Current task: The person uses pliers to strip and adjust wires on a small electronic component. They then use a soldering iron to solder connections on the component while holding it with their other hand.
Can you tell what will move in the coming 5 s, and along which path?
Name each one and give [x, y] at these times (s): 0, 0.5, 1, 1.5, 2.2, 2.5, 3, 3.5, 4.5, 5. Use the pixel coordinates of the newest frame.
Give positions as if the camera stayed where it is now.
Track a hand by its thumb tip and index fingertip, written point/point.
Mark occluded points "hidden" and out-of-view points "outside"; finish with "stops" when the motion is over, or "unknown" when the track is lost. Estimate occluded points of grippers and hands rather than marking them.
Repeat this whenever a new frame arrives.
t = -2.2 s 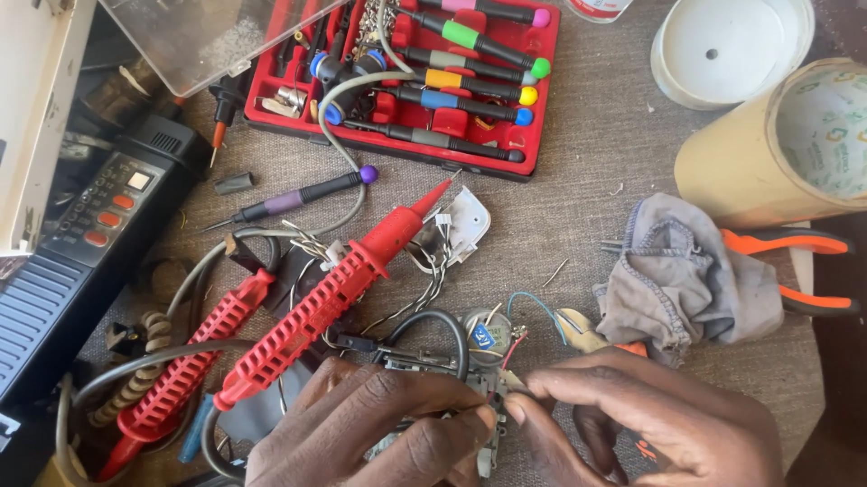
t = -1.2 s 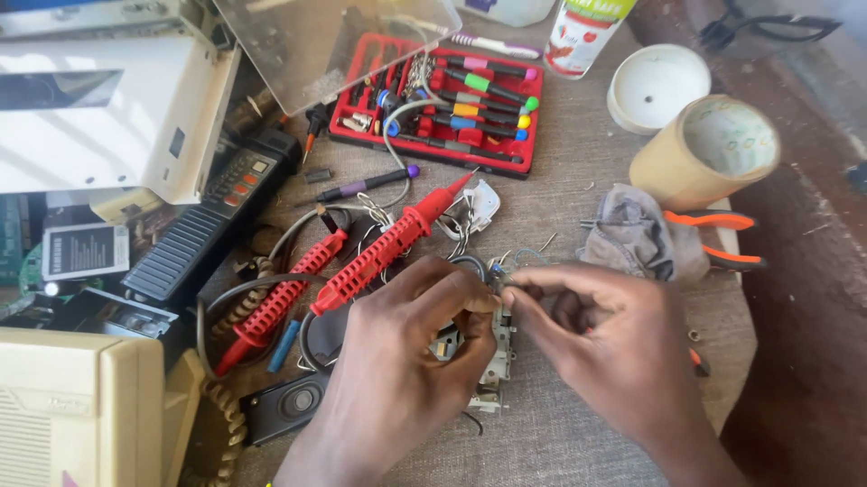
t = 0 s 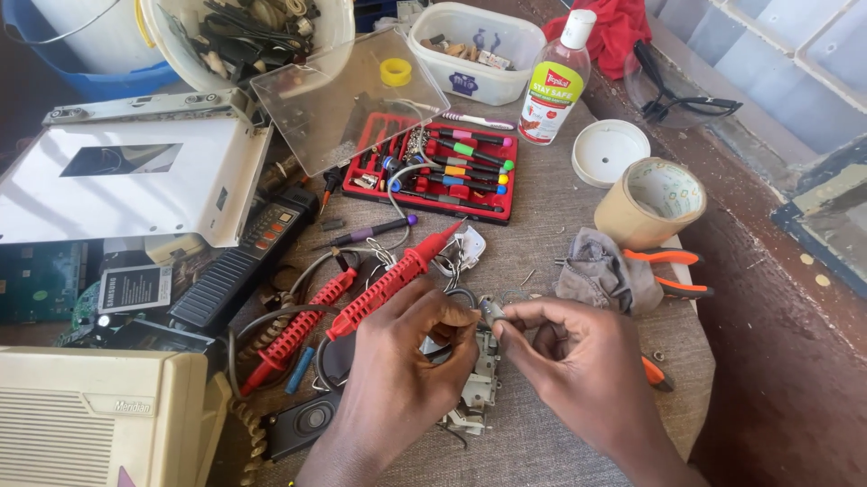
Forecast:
small steel razor blade: [492, 313] [515, 331] [520, 323] [502, 311] [499, 306] [493, 300] [490, 303] [491, 310] [497, 329] [505, 318]
left hand: [467, 326]/[468, 334] [467, 322]/[467, 332] [476, 308]/[470, 310] [474, 305]/[465, 311] [476, 308]/[466, 319] [474, 310]/[462, 326] [476, 311]/[460, 327] [478, 310]/[454, 329] [471, 316]/[456, 324] [467, 308]/[453, 317]
right hand: [497, 331]/[496, 322] [516, 350]/[517, 342] [526, 342]/[524, 335] [508, 330]/[507, 319] [503, 324]/[501, 314] [494, 317]/[494, 314] [491, 323]/[494, 313] [493, 331]/[495, 319] [498, 350]/[500, 347] [506, 337]/[507, 330]

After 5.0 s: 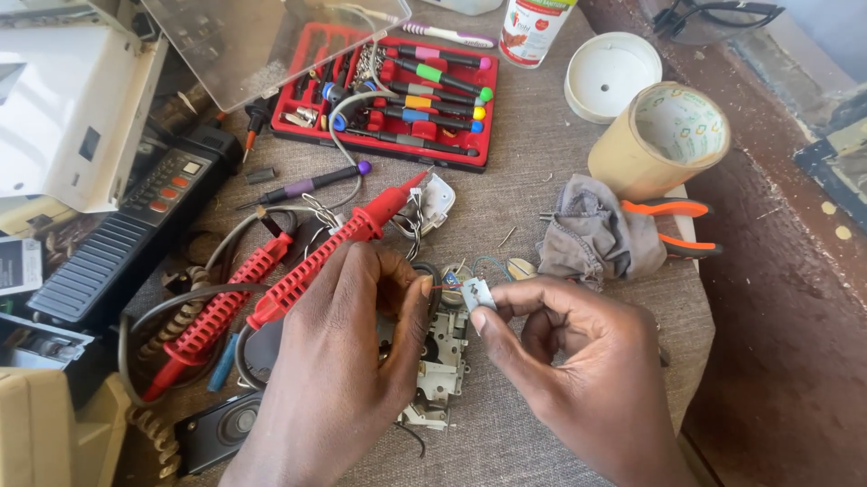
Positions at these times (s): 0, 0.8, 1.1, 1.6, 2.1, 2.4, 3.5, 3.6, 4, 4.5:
small steel razor blade: [477, 294] [456, 281] [458, 290] [450, 280] [451, 278] [467, 314] [454, 287] [453, 286] [450, 293] [444, 279]
left hand: [426, 287]/[408, 299] [433, 293]/[413, 306] [434, 294]/[413, 307] [447, 302]/[418, 317] [434, 296]/[414, 312] [431, 291]/[412, 301] [420, 287]/[405, 308] [420, 289]/[404, 308] [420, 290]/[403, 304] [418, 279]/[404, 290]
right hand: [477, 318]/[480, 308] [461, 303]/[462, 296] [459, 314]/[465, 309] [449, 301]/[455, 297] [451, 298]/[452, 298] [469, 330]/[471, 332] [456, 305]/[461, 313] [457, 306]/[461, 312] [454, 314]/[457, 323] [448, 299]/[455, 307]

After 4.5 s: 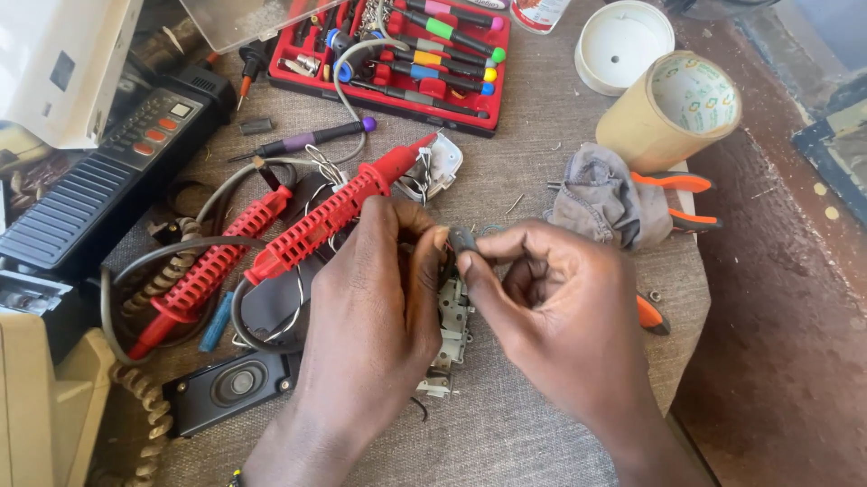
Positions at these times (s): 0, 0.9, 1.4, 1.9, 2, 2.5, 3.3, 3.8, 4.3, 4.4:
small steel razor blade: [462, 241] [459, 233] [467, 248] [473, 254] [472, 247] [468, 239] [508, 261] [500, 245] [479, 233] [476, 232]
thin red wire: hidden hidden hidden hidden hidden hidden [472, 247] [464, 236] [458, 236] [456, 237]
right hand: [465, 261]/[472, 270] [462, 251]/[464, 262] [466, 268]/[472, 273] [473, 274]/[478, 277] [471, 264]/[478, 272] [467, 259]/[472, 262] [508, 280]/[512, 286] [500, 262]/[510, 272] [477, 254]/[483, 263] [474, 253]/[477, 264]

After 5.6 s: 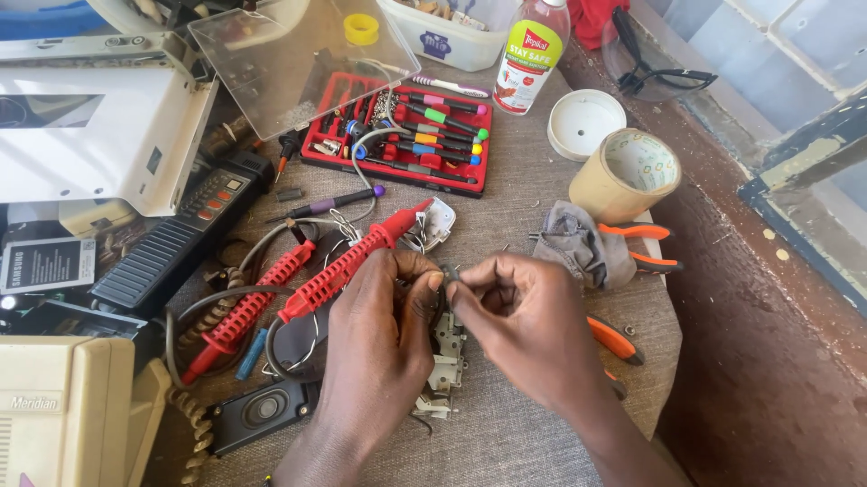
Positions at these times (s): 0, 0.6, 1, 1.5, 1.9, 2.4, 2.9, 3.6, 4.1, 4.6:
small steel razor blade: [451, 273] [454, 288] [497, 293] [469, 278] [464, 274] [459, 279] [454, 276] [439, 292] [441, 297] [506, 300]
thin red wire: hidden [441, 287] [457, 271] [456, 270] hidden hidden hidden hidden hidden [429, 303]
left hand: [430, 279]/[431, 286] [430, 276]/[431, 284] [442, 271]/[437, 274] [440, 271]/[437, 278] [444, 275]/[439, 280] [452, 286]/[446, 289] [437, 290]/[429, 293] [418, 316]/[410, 313] stops
right hand: [447, 291]/[449, 300] [455, 306]/[462, 320] [500, 310]/[506, 319] [469, 293]/[474, 300] [464, 290]/[470, 301] [452, 297]/[458, 305] [452, 288]/[454, 300] [445, 308]/[450, 313] [445, 311]/[453, 314] [507, 318]/[519, 322]

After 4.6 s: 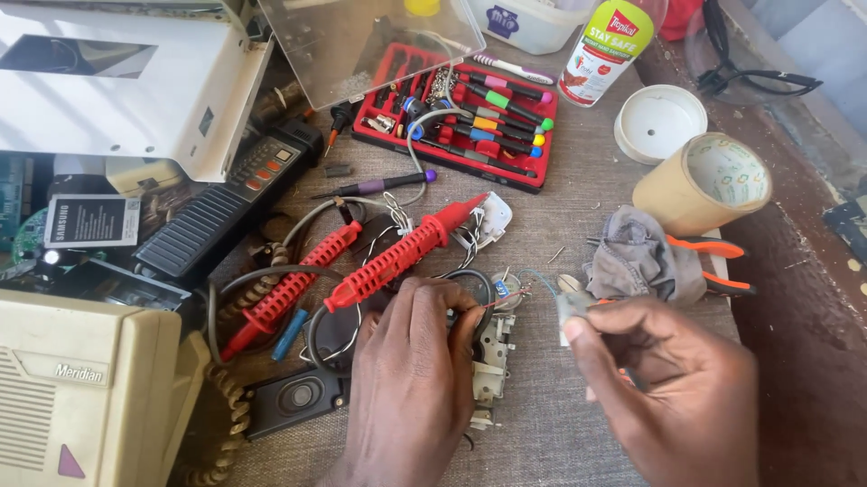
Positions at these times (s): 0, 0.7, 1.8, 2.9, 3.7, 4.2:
small steel razor blade: [572, 310] [502, 293] [491, 288] [496, 295] [526, 303] [506, 296]
right hand: [571, 330]/[584, 335] [503, 312]/[510, 317] [496, 308]/[501, 314] [500, 318]/[507, 322] [525, 326]/[533, 328] [508, 320]/[515, 320]

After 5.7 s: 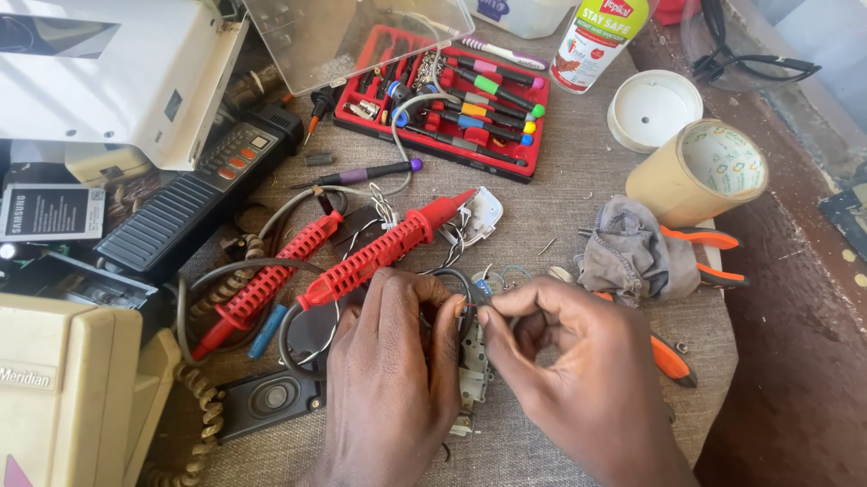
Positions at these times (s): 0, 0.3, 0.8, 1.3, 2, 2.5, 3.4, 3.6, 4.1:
small steel razor blade: [480, 298] [476, 285] [491, 316] [515, 303] [495, 296] [492, 295] [487, 311] [484, 299] [511, 306]
left hand: [457, 304]/[439, 313] [458, 304]/[439, 314] [461, 305]/[445, 315] [458, 304]/[439, 311] [463, 304]/[453, 320] [468, 309]/[452, 323] [472, 309]/[460, 324] [469, 308]/[460, 325] [471, 304]/[458, 312]
right hand: [485, 321]/[492, 335] [477, 305]/[488, 322] [497, 336]/[501, 347] [517, 331]/[525, 329] [500, 315]/[502, 321] [495, 311]/[504, 321] [489, 334]/[497, 344] [485, 319]/[495, 335] [512, 323]/[523, 338]

